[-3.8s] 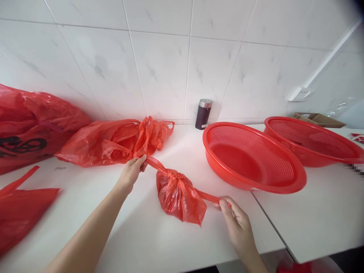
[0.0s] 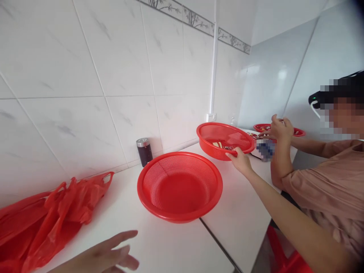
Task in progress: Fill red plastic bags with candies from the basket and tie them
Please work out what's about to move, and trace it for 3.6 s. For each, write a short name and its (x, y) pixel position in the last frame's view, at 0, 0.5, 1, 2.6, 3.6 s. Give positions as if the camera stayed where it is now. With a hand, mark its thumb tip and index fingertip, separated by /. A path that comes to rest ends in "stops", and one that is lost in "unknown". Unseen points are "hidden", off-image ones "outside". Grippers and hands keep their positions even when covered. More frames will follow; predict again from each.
red plastic basket: (225, 141) (202, 138) (153, 208) (144, 206) (144, 206)
red plastic bag: hidden hidden (74, 212) (93, 247) outside
right hand: (228, 153)/(231, 153) (229, 165)/(229, 162) (199, 223)/(198, 223) (88, 243)/(89, 246) (94, 262)/(95, 253)

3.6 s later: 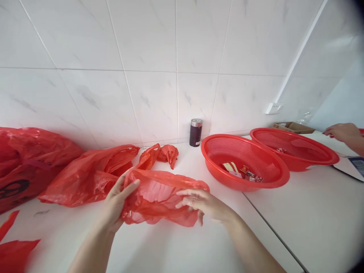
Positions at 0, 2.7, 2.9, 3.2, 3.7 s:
red plastic bag: (162, 197) hidden (196, 250) (200, 250) (198, 248)
yellow and red snack packet: (231, 168) (228, 160) (205, 244) (199, 225) (199, 225)
pink candy packet: (226, 193) (226, 193) (226, 193) (224, 186) (220, 175)
right hand: (183, 200)/(176, 195) (226, 174)/(220, 161) (210, 258)/(199, 221) (214, 200)/(207, 189) (222, 187)/(219, 179)

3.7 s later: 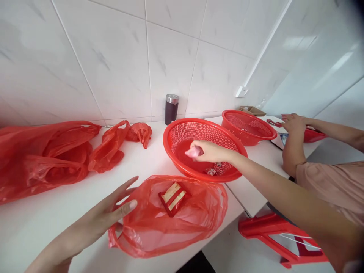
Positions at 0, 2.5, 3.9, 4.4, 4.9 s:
red plastic bag: (171, 215) hidden (162, 222) stops
pink candy packet: (193, 152) (149, 216) stops
handful of red and white candies: (214, 169) (208, 151) (169, 226) stops
right hand: (195, 161)/(193, 154) (203, 157)/(202, 153) (205, 186)/(197, 177) (204, 182)/(197, 174) (222, 203)/(208, 191)

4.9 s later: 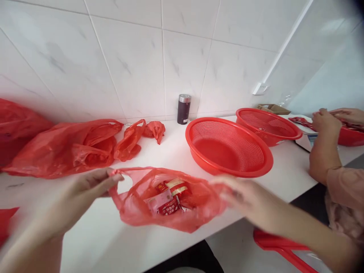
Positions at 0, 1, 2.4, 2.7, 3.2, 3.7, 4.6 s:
red plastic bag: (169, 200) (149, 164) (149, 204) (148, 191) (155, 185) (155, 186) (148, 190)
right hand: (225, 192)/(212, 180) (165, 82)/(159, 68) (166, 163)/(173, 173) (179, 165)/(182, 174) (167, 175)/(172, 174) (171, 176)/(174, 177) (171, 183)/(180, 180)

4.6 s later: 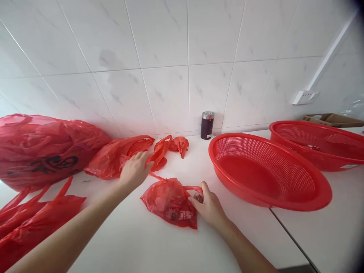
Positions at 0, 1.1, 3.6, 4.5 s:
red plastic basket: (318, 145) (318, 145) (244, 165) (245, 155)
red plastic bag: (171, 202) (44, 236) hidden hidden
red plastic bag: hidden hidden (185, 149) (188, 191)
left hand: (153, 163)/(154, 158) (68, 201)/(62, 200) (187, 156)/(185, 157) (179, 152)/(167, 138)
right hand: (192, 199)/(201, 197) (190, 198)/(191, 189) (275, 196)/(275, 191) (202, 191)/(196, 191)

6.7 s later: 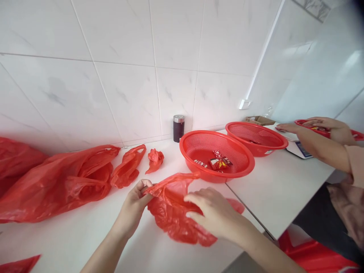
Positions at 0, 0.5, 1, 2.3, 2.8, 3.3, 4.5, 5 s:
red plastic bag: (182, 211) (183, 203) (176, 225) hidden hidden (192, 214) (194, 218) (193, 224)
pair of red and white candy packets: (201, 163) (201, 163) (201, 163) (201, 163) (197, 168) (202, 151) (192, 209) (192, 209)
red and gold candy packets: (220, 164) (220, 164) (220, 164) (220, 164) (220, 164) (220, 164) (216, 163) (178, 215)
left hand: (158, 189)/(151, 193) (169, 200)/(178, 195) (125, 204)/(148, 178) unknown
right hand: (189, 211)/(186, 208) (199, 198)/(187, 196) (207, 250)/(216, 257) (216, 181)/(210, 172) (202, 185)/(186, 170) (197, 158)/(195, 154) (215, 169)/(214, 163) (173, 200)/(172, 189)

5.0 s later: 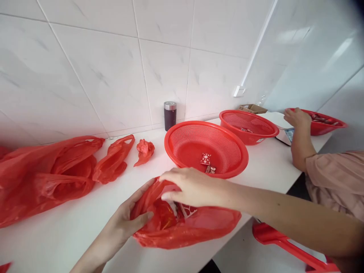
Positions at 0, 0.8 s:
right hand: (162, 196)/(161, 183) (213, 167)/(212, 162)

